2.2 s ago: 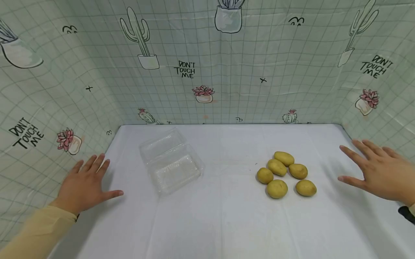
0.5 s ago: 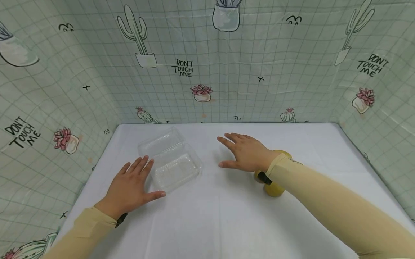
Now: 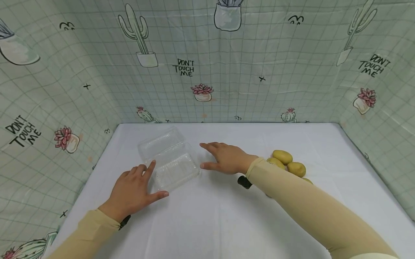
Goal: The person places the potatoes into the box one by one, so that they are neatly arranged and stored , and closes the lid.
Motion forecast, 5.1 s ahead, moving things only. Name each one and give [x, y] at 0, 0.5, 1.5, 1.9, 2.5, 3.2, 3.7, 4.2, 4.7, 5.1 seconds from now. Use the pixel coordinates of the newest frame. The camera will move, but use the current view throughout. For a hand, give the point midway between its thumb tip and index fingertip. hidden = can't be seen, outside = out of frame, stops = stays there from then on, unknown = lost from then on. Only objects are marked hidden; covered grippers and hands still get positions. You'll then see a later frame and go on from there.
clear plastic clamshell box: [169, 160] [169, 160] [169, 160] [177, 161] [208, 164] [221, 168] stops
left hand: [163, 177] [163, 176] [158, 174] [166, 174] [193, 175] [206, 179] unknown
right hand: [203, 154] [196, 159] [195, 160] [203, 163] [232, 172] [246, 179] [245, 180] unknown

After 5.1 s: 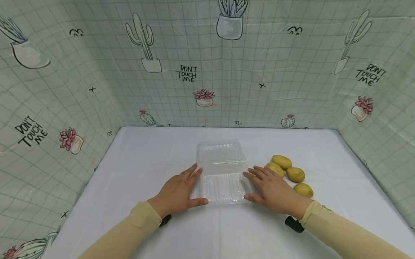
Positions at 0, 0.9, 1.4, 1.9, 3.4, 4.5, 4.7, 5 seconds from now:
plump yellow potato: hidden hidden [274, 192] [274, 192] [272, 194] [271, 196] [272, 194] [271, 182]
right hand: [245, 184] [248, 182] [266, 182] [275, 189] [270, 193] [267, 195] [268, 193] [268, 182]

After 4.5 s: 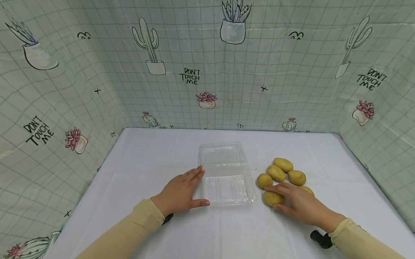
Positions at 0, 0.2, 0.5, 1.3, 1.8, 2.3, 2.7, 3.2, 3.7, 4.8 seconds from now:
plump yellow potato: [273, 198] [273, 196] [273, 184] [228, 185] [223, 185] [217, 184] [215, 183] stops
right hand: [269, 197] [270, 195] [270, 184] [226, 184] [223, 182] [219, 180] stops

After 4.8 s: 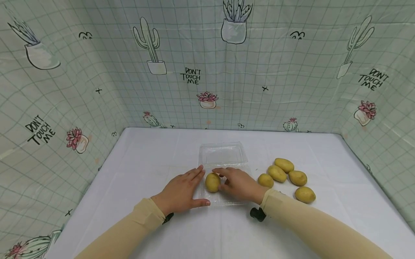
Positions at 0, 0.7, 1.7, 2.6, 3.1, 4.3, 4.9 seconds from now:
small round yellow potato: [265, 181] [265, 181] [265, 182] [265, 183] [264, 183] [265, 184] [264, 170]
right hand: [218, 178] [248, 167] [266, 180] [265, 182] [263, 182] [264, 182] [263, 170]

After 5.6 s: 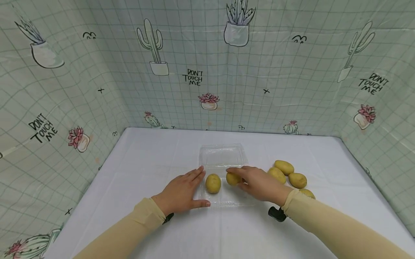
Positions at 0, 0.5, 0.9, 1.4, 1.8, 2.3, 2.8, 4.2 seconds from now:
small round yellow potato: [234, 178] [228, 184] stops

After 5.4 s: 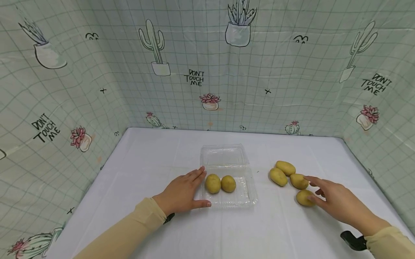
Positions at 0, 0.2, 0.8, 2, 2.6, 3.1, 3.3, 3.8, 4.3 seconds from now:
oval yellow potato: [305, 198] [305, 198] [305, 198] [303, 200] [299, 198] [288, 188] [281, 184] [266, 179] [254, 176]
right hand: [305, 187] [305, 189] [305, 194] [298, 198] [293, 195] [283, 186] [276, 182] [261, 178] [250, 175]

